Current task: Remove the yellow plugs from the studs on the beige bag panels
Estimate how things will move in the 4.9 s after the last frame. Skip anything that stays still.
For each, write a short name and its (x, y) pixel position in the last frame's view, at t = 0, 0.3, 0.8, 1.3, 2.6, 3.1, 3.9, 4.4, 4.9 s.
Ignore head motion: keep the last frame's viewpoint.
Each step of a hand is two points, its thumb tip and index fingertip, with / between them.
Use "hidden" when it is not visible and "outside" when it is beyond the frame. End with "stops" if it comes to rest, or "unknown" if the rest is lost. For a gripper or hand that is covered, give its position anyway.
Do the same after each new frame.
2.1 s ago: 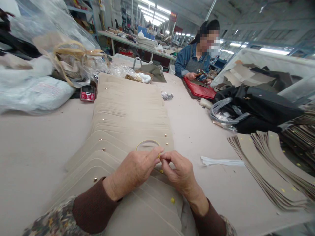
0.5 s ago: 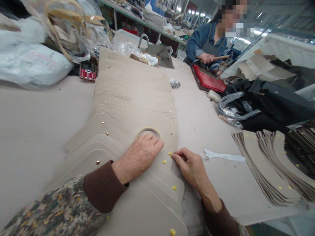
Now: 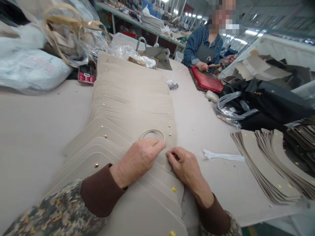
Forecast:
thin yellow tape roll: (153, 138) (154, 139) (159, 134) (160, 132) (142, 120) (153, 126) (153, 131) (149, 130) (148, 130)
left hand: (160, 150)/(162, 152) (165, 149)/(174, 134) (168, 144)/(172, 141) (168, 141)/(168, 146) (149, 128)/(152, 132) (163, 136)/(170, 126) (163, 138)/(163, 145) (157, 140)/(158, 143) (155, 140)/(157, 143)
right hand: (170, 154)/(168, 158) (173, 148)/(169, 146) (175, 144)/(170, 148) (175, 133)/(175, 139) (170, 135)/(168, 138) (173, 136)/(169, 133) (169, 136)/(167, 139) (171, 138)/(170, 141) (170, 145)/(168, 149)

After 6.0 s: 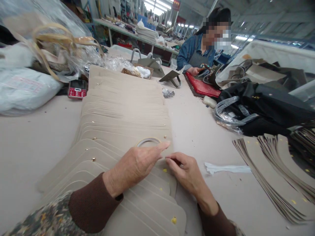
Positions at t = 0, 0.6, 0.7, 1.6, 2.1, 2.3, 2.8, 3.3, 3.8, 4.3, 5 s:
thin yellow tape roll: (149, 146) (149, 146) (149, 146) (137, 132) (136, 132) (137, 132) (137, 134) (137, 134) (139, 135) (147, 139) (148, 147)
left hand: (160, 156)/(167, 146) (160, 157)/(161, 158) (159, 155)/(158, 159) (146, 141)/(148, 144) (146, 141)/(147, 143) (146, 141)/(148, 143) (147, 142)/(148, 145) (148, 143)/(148, 146) (148, 143)/(149, 146) (153, 150)/(161, 145) (158, 157)/(161, 159)
right hand: (169, 162)/(165, 164) (168, 156)/(164, 159) (168, 156)/(163, 158) (166, 146)/(165, 149) (168, 149)/(165, 152) (166, 147)/(164, 149) (169, 151)/(166, 153) (166, 148)/(166, 153) (172, 149)/(168, 145) (170, 151)/(168, 148) (167, 156)/(163, 160)

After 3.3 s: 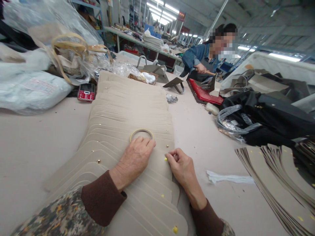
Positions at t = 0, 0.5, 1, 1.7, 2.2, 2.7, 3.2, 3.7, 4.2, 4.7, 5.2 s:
thin yellow tape roll: (142, 138) (143, 139) (151, 144) (153, 151) (150, 148) (145, 150) (144, 150) (144, 150) (151, 149) (153, 151) (153, 148)
small yellow stud cover: hidden hidden hidden hidden (172, 156) (170, 162) (167, 168) (166, 170) (166, 173) (165, 176) (165, 176)
left hand: (151, 148)/(152, 151) (151, 148)/(152, 150) (157, 155)/(165, 150) (162, 162)/(164, 164) (158, 160)/(159, 165) (152, 163)/(154, 165) (152, 162)/(154, 165) (154, 161)/(155, 164) (160, 160)/(170, 149) (163, 163)/(169, 152) (161, 158)/(162, 165)
right hand: (169, 154)/(169, 159) (175, 155)/(171, 151) (174, 157)/(172, 154) (171, 162)/(167, 166) (172, 155)/(171, 159) (168, 166)/(169, 171) (170, 167)/(170, 164) (168, 166)/(167, 171) (167, 170)/(168, 175) (170, 163)/(164, 164) (168, 151)/(168, 155)

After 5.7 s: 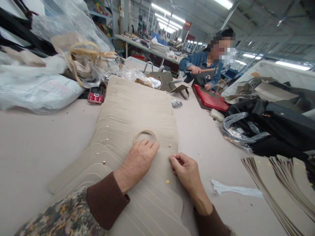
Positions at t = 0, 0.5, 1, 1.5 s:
thin yellow tape roll: (146, 140) (145, 139) (147, 138) (156, 149)
small yellow stud cover: (170, 160) (170, 158) (170, 165) (169, 174)
left hand: (154, 151)/(155, 153) (153, 148)/(155, 151) (155, 149)/(156, 152) (165, 164)/(172, 152)
right hand: (171, 157)/(170, 161) (173, 160)/(171, 163) (170, 169)/(170, 176) (172, 162)/(168, 156)

